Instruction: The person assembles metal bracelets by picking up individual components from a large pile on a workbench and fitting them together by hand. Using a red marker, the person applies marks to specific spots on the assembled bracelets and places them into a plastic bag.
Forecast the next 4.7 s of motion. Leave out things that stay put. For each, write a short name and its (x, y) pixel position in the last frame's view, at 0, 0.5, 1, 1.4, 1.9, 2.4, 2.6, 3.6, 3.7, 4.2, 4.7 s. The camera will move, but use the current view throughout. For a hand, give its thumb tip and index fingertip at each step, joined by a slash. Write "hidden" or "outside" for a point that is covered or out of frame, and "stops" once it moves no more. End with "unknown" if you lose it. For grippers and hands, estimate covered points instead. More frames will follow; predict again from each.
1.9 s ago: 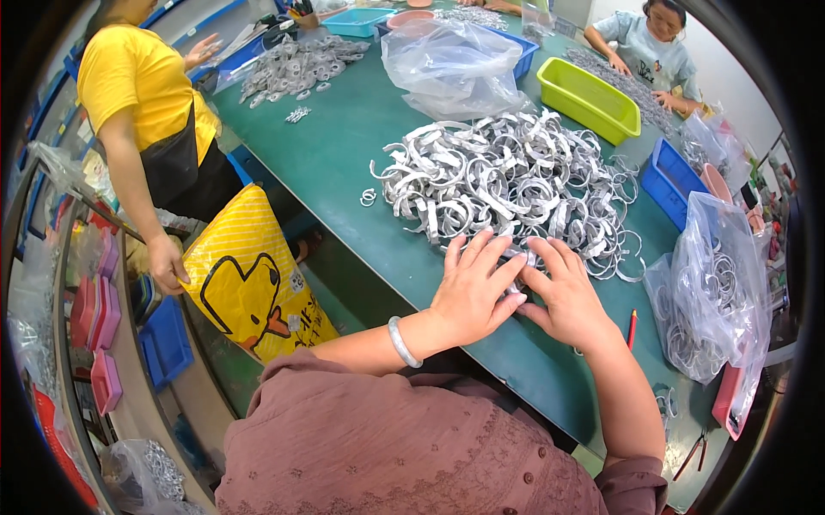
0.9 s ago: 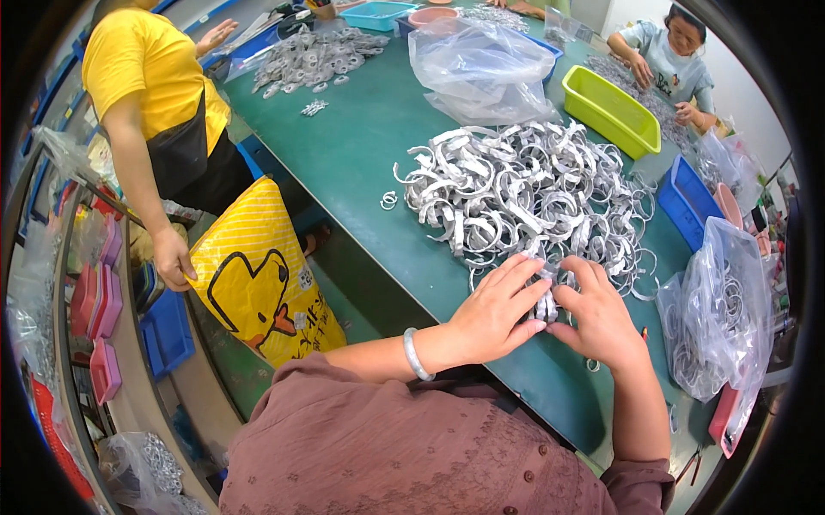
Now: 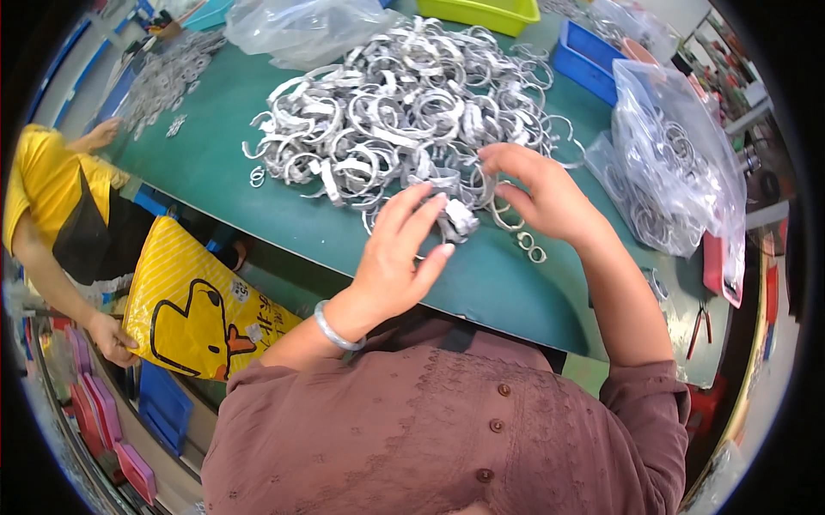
silver open cuff bracelet: hidden hidden (527, 176) (557, 192) (569, 197) (576, 213) (576, 212) (577, 215) (577, 215) (574, 215) (572, 221)
small bunch of silver bracelets: (454, 216) (459, 221) (478, 217) (478, 217) hidden hidden hidden hidden hidden hidden hidden
left hand: (443, 246)/(443, 198) (449, 246)/(446, 201) (438, 248)/(439, 201) (447, 248)/(452, 204) (513, 241)/(520, 197) (547, 209)/(557, 199) (548, 203)/(558, 197) (546, 205)/(557, 192) (546, 206)/(557, 194) (548, 212)/(556, 181) (549, 223)/(552, 166)
right hand: (502, 188)/(492, 170) (496, 181)/(487, 158) (550, 170)/(550, 159) (577, 177)/(576, 171) (593, 194)/(587, 190) (598, 228)/(590, 203) (603, 231)/(591, 201) (608, 228)/(594, 206) (607, 230)/(595, 207) (598, 241)/(598, 206) (594, 247)/(611, 202)

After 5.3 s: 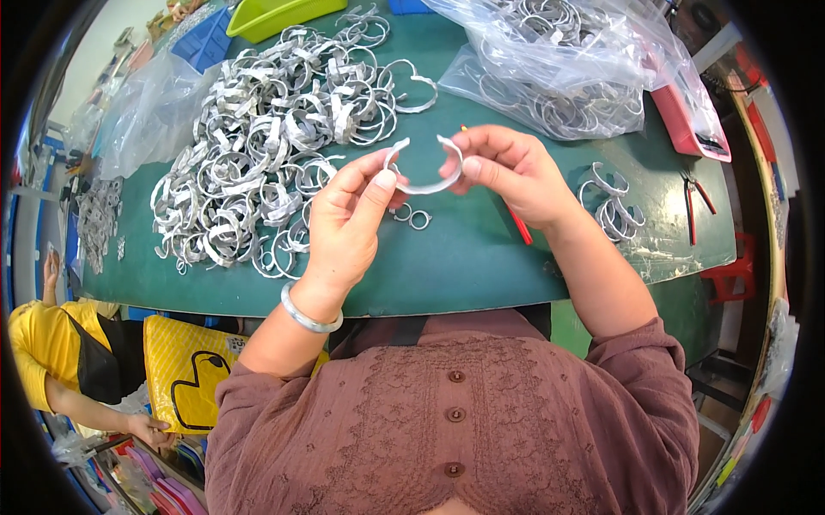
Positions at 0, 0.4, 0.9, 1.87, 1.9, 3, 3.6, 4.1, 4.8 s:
silver open cuff bracelet: (423, 167) (434, 173) (452, 164) hidden hidden hidden hidden hidden hidden
silver open cuff bracelet: (418, 94) (418, 94) (418, 94) (412, 93) (413, 94) (388, 91) (395, 164) (406, 165) (415, 167)
left hand: (389, 179)/(384, 146) (391, 170)/(410, 157) (412, 195)/(417, 159) (373, 222)/(375, 195) (375, 222)/(376, 196) (375, 238)/(380, 211) (402, 188)/(410, 161) (384, 190)/(404, 184) (370, 179)/(395, 164)
right hand: (467, 165)/(448, 143) (472, 146)/(452, 147) (474, 148)/(464, 128) (429, 96)/(434, 81) (426, 94)/(432, 79) (410, 103)/(407, 101) (429, 174)/(397, 118) (465, 136)/(451, 118) (465, 153)/(445, 143)

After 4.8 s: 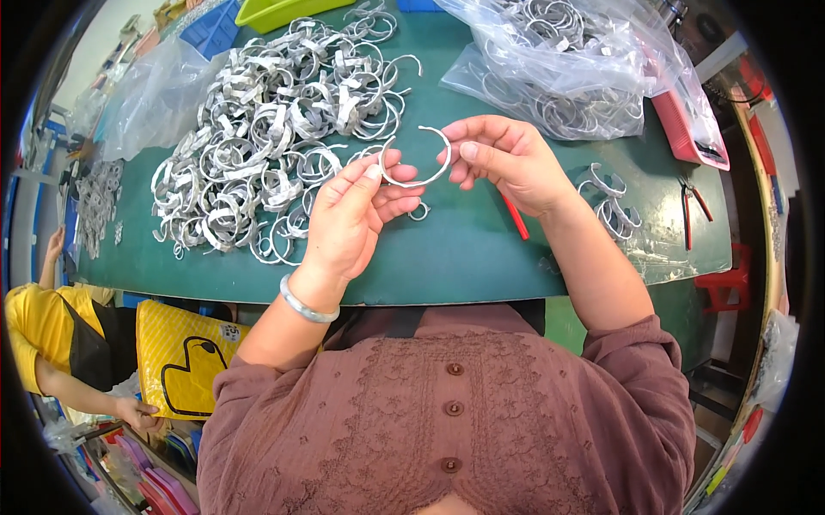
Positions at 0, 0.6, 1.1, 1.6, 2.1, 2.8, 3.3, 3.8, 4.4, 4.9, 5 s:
left hand: (372, 167)/(398, 154) (369, 165)/(393, 157) (372, 168)/(393, 152) (376, 172)/(397, 152) (378, 172)/(396, 153) (380, 169)/(396, 153) (381, 168)/(404, 158) (378, 158)/(415, 191) (377, 165)/(415, 189) (376, 205)/(403, 211) (373, 212)/(397, 222)
right hand: (466, 146)/(447, 136) (461, 153)/(446, 141) (460, 171)/(448, 153) (464, 152)/(454, 144) (465, 147)/(452, 140) (466, 149)/(451, 140) (464, 151)/(445, 137) (463, 138)/(458, 160) (456, 149)/(452, 162) outside (524, 10)/outside

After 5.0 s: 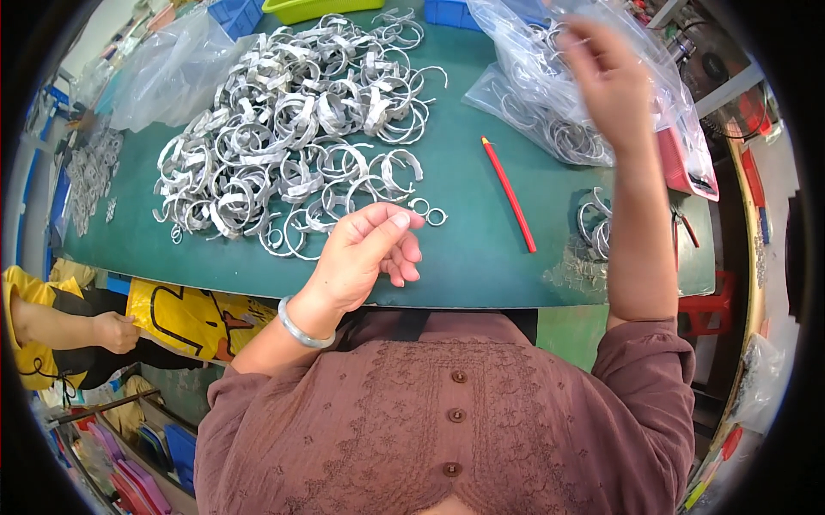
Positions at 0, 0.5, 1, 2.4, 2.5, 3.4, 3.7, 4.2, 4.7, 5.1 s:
silver open cuff bracelet: (404, 169) (402, 169) (427, 170) (437, 180) (437, 179) (430, 192) (430, 193) (427, 197) (616, 30) hidden
left hand: (397, 213)/(417, 224) (397, 218)/(411, 229) (400, 191)/(421, 185) (405, 194)/(412, 173) (405, 195)/(412, 174) (393, 194)/(400, 152) (394, 194)/(399, 154) (395, 197)/(408, 169) (413, 221)/(426, 202) (415, 248)/(426, 232)
right hand: (560, 44)/(561, 24) (416, 160)/(400, 152) (455, 204)/(442, 193) (475, 183)/(464, 161) (473, 186)/(463, 166) (468, 207)/(465, 199) (470, 205)/(464, 197) (466, 209)/(461, 199) (633, 44)/(635, 24) (439, 162)/(430, 144)

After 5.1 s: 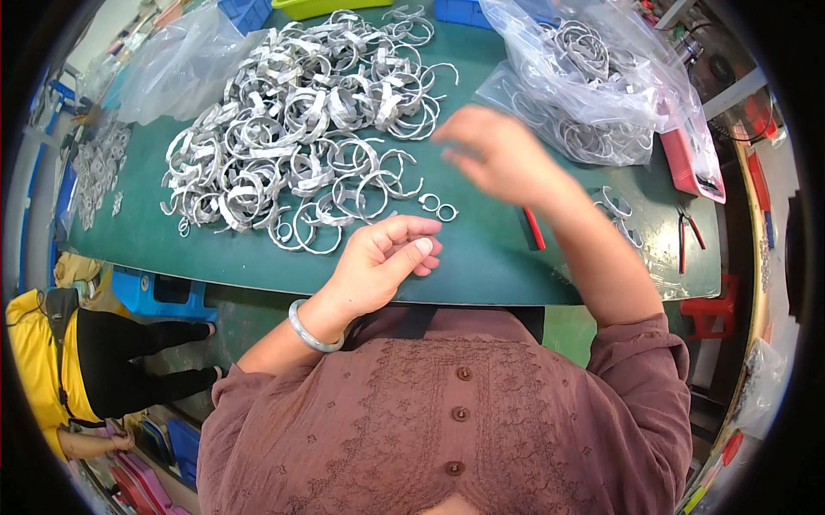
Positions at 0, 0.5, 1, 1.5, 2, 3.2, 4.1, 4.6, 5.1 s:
silver open cuff bracelet: (400, 174) (395, 176) (428, 194) (430, 177) (435, 181) (462, 249) (466, 252) stops
red marker pencil: (532, 227) (532, 227) (532, 227) (532, 227) (532, 227) (532, 227) (532, 227) (532, 227) (518, 195)
left hand: (426, 243)/(437, 227) (397, 236)/(409, 222) (406, 194)/(419, 191) (407, 187)/(419, 182) (412, 190)/(418, 166) (442, 245)/(448, 227) (451, 251)/(452, 226) (447, 253)/(454, 227) (449, 258)/(454, 232)
right hand: (451, 158)/(442, 139) (404, 165)/(400, 157) (440, 160)/(431, 145) (474, 182)/(457, 166) (474, 184)/(463, 164) (471, 228)/(465, 222) (469, 226)/(464, 228) (468, 224)/(466, 225) (524, 191)/(511, 178)

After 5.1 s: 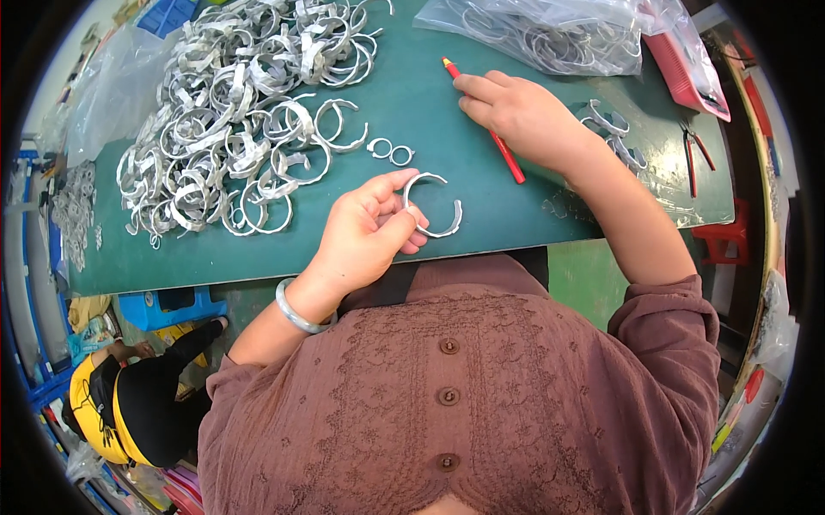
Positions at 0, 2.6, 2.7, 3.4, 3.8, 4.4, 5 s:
silver open cuff bracelet: (432, 205) (433, 207) (433, 207) (432, 207) (433, 207) (423, 191) (406, 171)
red marker pencil: (486, 121) (518, 143) (518, 143) (518, 143) (520, 141) (536, 119) (542, 116)
left hand: (415, 208)/(418, 177) (415, 196)/(417, 177) (415, 196)/(417, 177) (416, 196)/(417, 179) (416, 197)/(417, 179) (401, 190)/(405, 168) (378, 170)/(387, 159)
right hand: (495, 116)/(476, 104) (452, 148)/(460, 154) (451, 149)/(460, 156) (451, 148)/(461, 156) (461, 140)/(468, 155) (532, 80)/(501, 123) (544, 80)/(485, 98)

